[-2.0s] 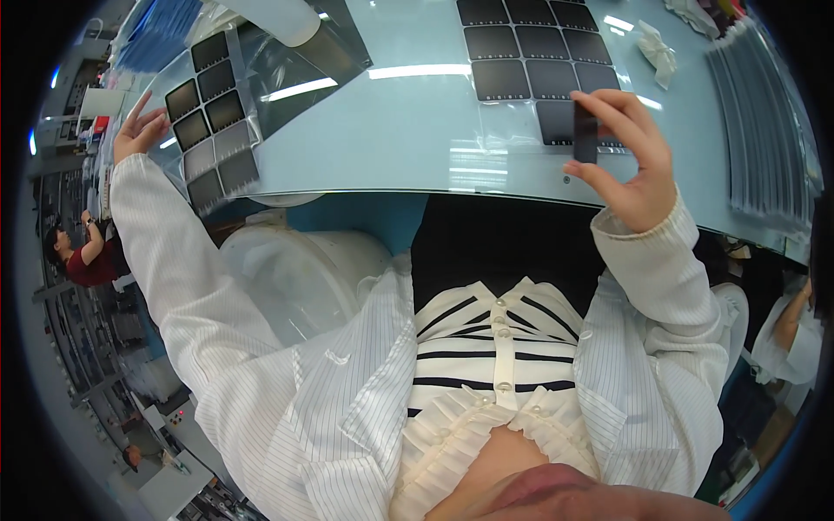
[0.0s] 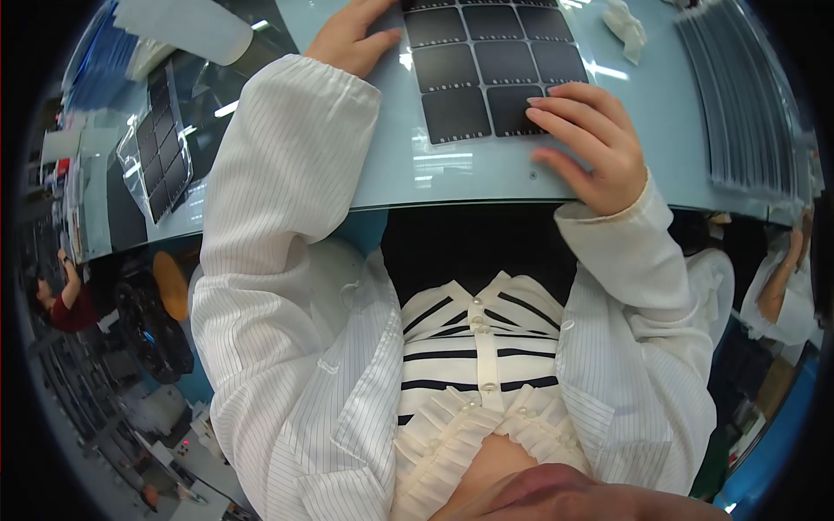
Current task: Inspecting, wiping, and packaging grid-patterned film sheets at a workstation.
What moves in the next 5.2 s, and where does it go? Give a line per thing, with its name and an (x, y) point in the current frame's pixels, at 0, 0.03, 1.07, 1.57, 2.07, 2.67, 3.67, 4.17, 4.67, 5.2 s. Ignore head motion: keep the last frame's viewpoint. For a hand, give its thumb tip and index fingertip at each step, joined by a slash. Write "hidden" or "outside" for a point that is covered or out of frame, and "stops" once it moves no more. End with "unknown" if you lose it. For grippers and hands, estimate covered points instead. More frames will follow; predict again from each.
clear film sheet with a grid of dark panels: (495, 29) (495, 29) (495, 29) (495, 29) (495, 29) (495, 29) (495, 29) (495, 29) (495, 29) (482, 59)
small dark film panel: (456, 113) (456, 113) (456, 113) (456, 113) (456, 113) (456, 113) (456, 113) (456, 113) (456, 113) (433, 158)
crumpled white wiping cloth: (624, 29) (624, 29) (624, 29) hidden hidden (425, 114) (391, 162) (438, 132) (488, 104) (671, 82)
left hand: (391, 33)/outside (391, 34)/outside (374, 18)/outside (363, 25)/outside (362, 20)/outside (360, 27)/outside (366, 26)/outside (378, 23)/outside (365, 30)/outside (378, 37)/outside
right hand: (545, 149)/(538, 112) (549, 149)/(541, 115) (585, 156)/(589, 121) (599, 11)/outside (567, 17)/(573, 10) (445, 132)/(450, 113) (409, 161)/(421, 147) (464, 98)/(475, 84) (515, 104)/(523, 88) (685, 131)/(696, 100)

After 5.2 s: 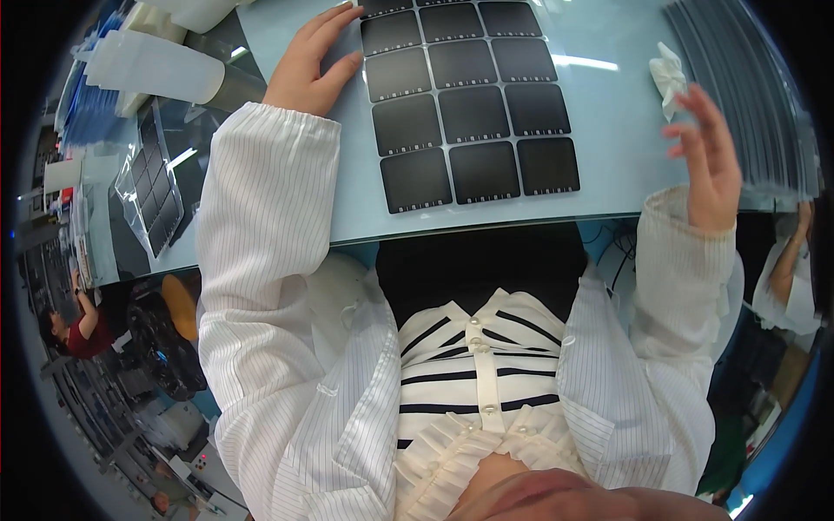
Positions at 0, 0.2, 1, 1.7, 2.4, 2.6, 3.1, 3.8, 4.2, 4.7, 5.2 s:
clear film sheet with a grid of dark panels: (463, 68) (465, 70) (487, 131) (487, 131) (487, 131) (481, 122) (471, 175) (742, 128) hidden (767, 69) (767, 69)
small dark film panel: (416, 181) (418, 181) (421, 249) (421, 249) (421, 249) (415, 242) (440, 300) (748, 265) hidden hidden hidden
crumpled white wiping cloth: (669, 78) (669, 78) (669, 78) (405, 109) (650, 37) stops
left hand: (354, 55)/(367, 9) (356, 56)/(370, 9) (355, 72)/(376, 44) (350, 60)/(375, 31) (339, 55)/(371, 22) (337, 47)/(363, 16) (320, 35)/(344, 23) (322, 43)/(341, 32) (330, 46)/(352, 37) stops
right hand: (686, 130)/(696, 93) (673, 189)/(640, 133) (673, 145)/(679, 115) (471, 97)/(441, 77) (663, 202)/(656, 178) (523, 311)/(510, 288) (521, 306)/(520, 318) (811, 256)/(804, 245) unknown

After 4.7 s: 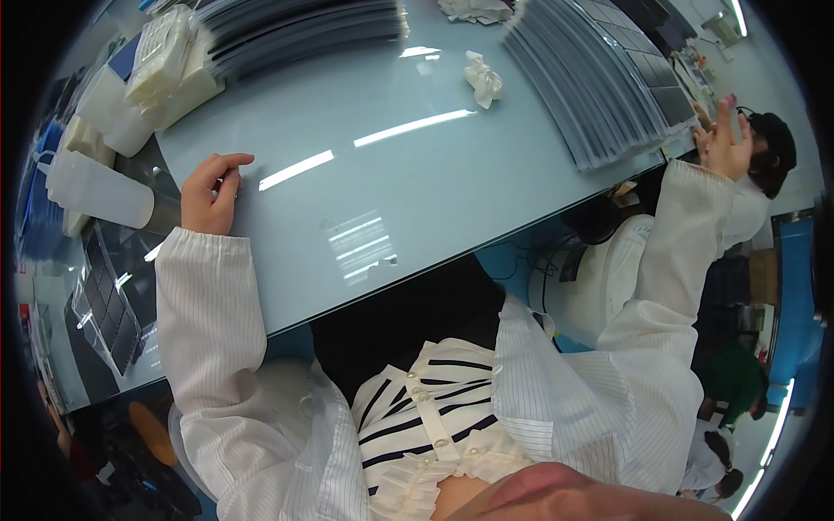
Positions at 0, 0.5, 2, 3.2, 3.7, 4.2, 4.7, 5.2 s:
clear film sheet with a grid of dark panels: (300, 10) (300, 10) (288, 166) (359, 238) (359, 245) (358, 248) (356, 248) (365, 256)
small dark film panel: hidden hidden (178, 141) (263, 178) (270, 187) (269, 192) (268, 193) (284, 214)
left hand: (231, 172)/(247, 162) (233, 171)/(247, 160) (213, 150)/(230, 135) (247, 208)/(257, 172) (244, 226)/(238, 163) (248, 234)/(228, 153) (248, 241)/(234, 156) (252, 260)/(255, 174)
right hand: (719, 102)/(727, 108) outside (340, 281)/(318, 268) (441, 199)/(452, 202) (449, 206)/(467, 212) (445, 208)/(463, 212) (443, 208)/(462, 212) (454, 213)/(465, 216)

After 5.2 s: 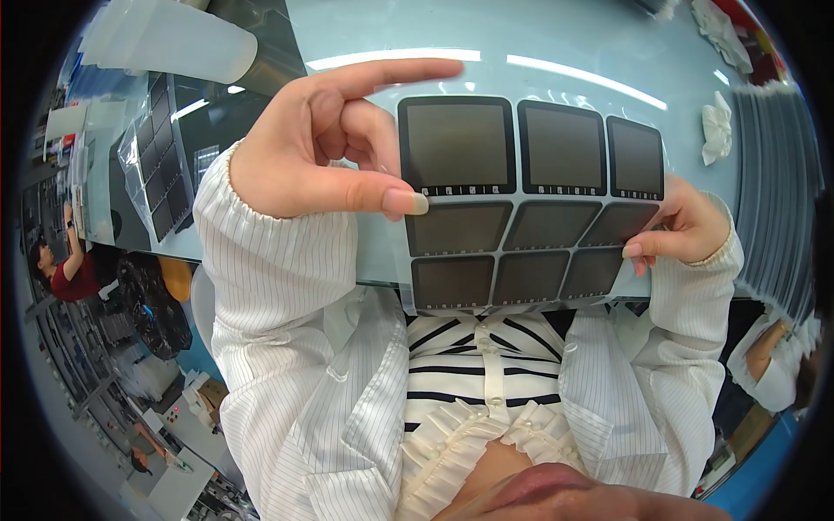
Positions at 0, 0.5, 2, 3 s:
clear film sheet with a grid of dark panels: (534, 254) (538, 253) (525, 243) (541, 210)
small dark film panel: (457, 146) (477, 163) (450, 154) (472, 113)
left hand: (403, 209)/(445, 78) (404, 235)/(462, 122) (430, 109)/(455, 113) (426, 74)/(503, 101)
right hand: (630, 252)/(632, 256) (633, 260)/(628, 250) (635, 221)/(637, 215) (619, 173)/(601, 163)

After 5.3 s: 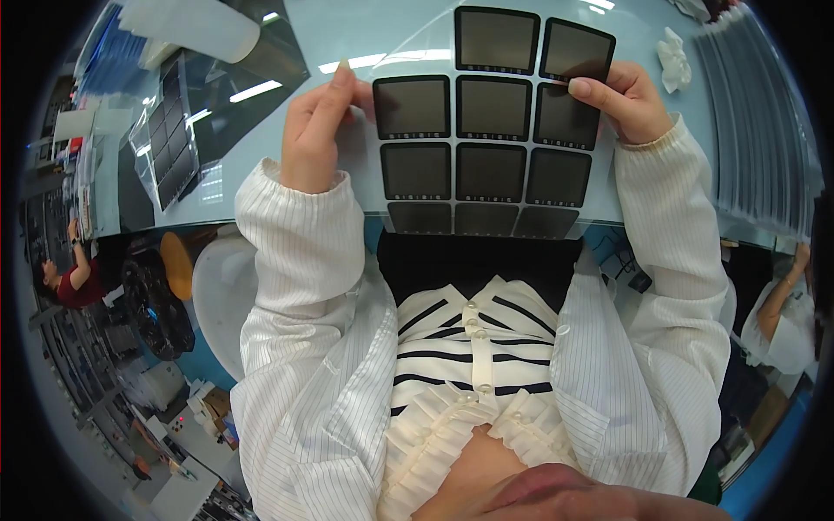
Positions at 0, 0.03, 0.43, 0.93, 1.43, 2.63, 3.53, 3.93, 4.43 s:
clear film sheet with a grid of dark panels: (490, 172) (490, 170) (480, 183) (485, 179) (484, 185) (485, 171) (526, 144) (526, 146) (535, 140)
left hand: (341, 74)/(376, 103) (345, 71)/(379, 99) (375, 109)/(370, 57) (365, 121)/(314, 33) (366, 134)/(312, 39) (361, 111)/(285, 36) (394, 157)/(374, 176) (399, 163)/(381, 180) (412, 166)/(392, 180)
right hand: (574, 88)/(561, 87) (574, 87)/(560, 85) (584, 119)/(586, 126) (594, 125)/(605, 136) (600, 128)/(612, 135) (629, 98)/(622, 96) (666, 52)/(661, 54) (669, 50)/(662, 55) (690, 72)/(667, 39)

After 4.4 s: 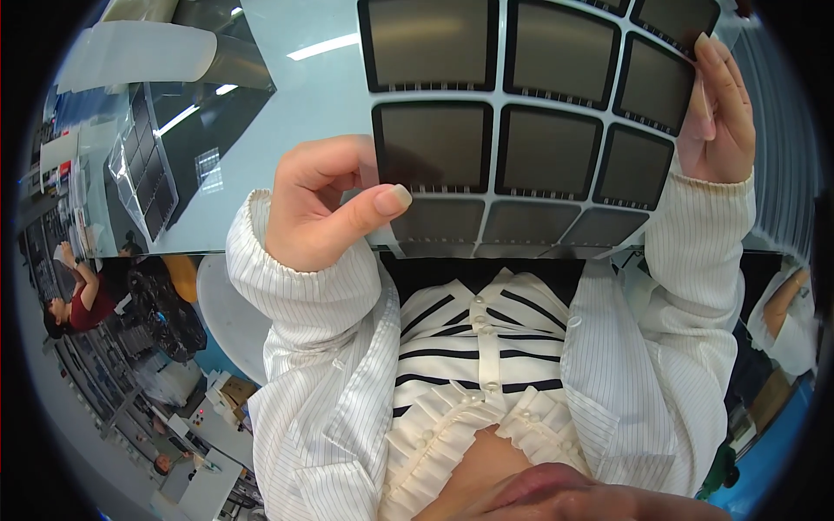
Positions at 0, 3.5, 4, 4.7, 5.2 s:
clear film sheet with a grid of dark panels: (547, 154) (546, 34) (480, 51) (460, 44) (434, 51)
small dark film panel: hidden (513, 118) (457, 162) (492, 211) (441, 194)
left hand: (403, 196)/(382, 207) (290, 191)/(352, 133) (455, 204)/(449, 184) (472, 235)/(476, 235) (401, 197)/(455, 206)

